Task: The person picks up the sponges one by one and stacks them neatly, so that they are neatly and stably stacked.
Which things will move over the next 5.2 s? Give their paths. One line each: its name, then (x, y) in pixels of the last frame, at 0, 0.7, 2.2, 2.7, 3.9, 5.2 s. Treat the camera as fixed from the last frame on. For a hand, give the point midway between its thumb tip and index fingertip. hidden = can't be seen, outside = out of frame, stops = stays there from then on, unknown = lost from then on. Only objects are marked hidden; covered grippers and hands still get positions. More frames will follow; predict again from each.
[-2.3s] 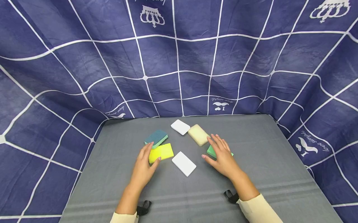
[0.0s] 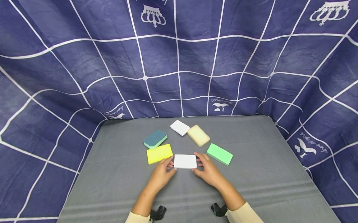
right hand: (191, 163) (193, 162) (194, 160) (200, 156) (221, 152) (225, 158)

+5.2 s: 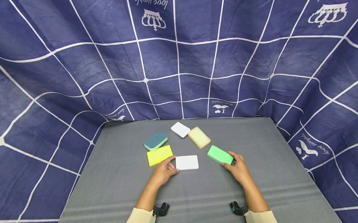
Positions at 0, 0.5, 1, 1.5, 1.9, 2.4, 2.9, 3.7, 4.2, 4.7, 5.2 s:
bright green sponge: (220, 155) (220, 155) (220, 155) (219, 153) (217, 153) (212, 153) (204, 155) (195, 158) (190, 160) (187, 161) (187, 161)
right hand: (226, 159) (226, 160) (226, 159) (225, 157) (223, 156) (219, 157) (211, 158) (202, 159) (197, 161) (194, 161) (193, 161)

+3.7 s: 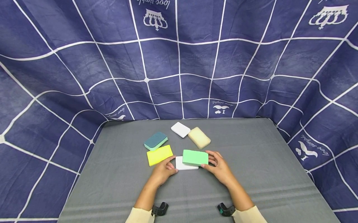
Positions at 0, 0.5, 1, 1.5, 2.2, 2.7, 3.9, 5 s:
bright green sponge: (195, 158) (190, 160) (188, 161) stops
right hand: (202, 160) (197, 161) (195, 161) (193, 161) (193, 161) (193, 162) (194, 158) (189, 140)

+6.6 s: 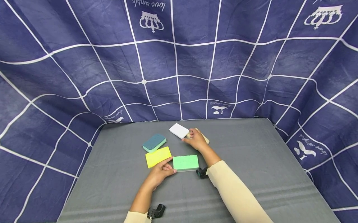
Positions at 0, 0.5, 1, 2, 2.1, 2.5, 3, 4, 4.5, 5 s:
white rectangular sponge: (179, 131) (179, 131) (179, 131) (179, 130) (179, 129) (181, 127) (185, 125) (183, 138) (185, 148) (186, 156)
right hand: (184, 136) (183, 135) (183, 135) (183, 134) (183, 133) (186, 132) (191, 130) (190, 143) (193, 152) (193, 157)

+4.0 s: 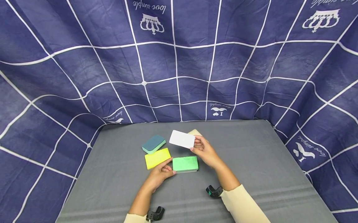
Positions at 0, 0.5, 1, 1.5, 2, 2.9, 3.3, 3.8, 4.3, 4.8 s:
white rectangular sponge: (182, 139) (184, 150) (185, 157) (185, 161) stops
right hand: (190, 144) (192, 153) (193, 159) (193, 162) (192, 162) (192, 162) (192, 163) (191, 162) (191, 163) (192, 158)

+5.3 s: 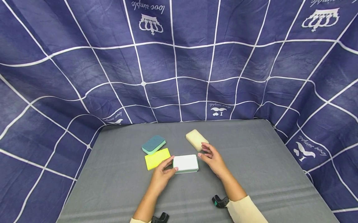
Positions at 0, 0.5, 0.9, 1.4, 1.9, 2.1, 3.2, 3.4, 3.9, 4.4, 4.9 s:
right hand: (199, 150) (203, 146) (204, 146) (203, 146) (202, 146) (202, 146) (202, 147) (202, 147) (205, 146) (207, 145) (207, 144)

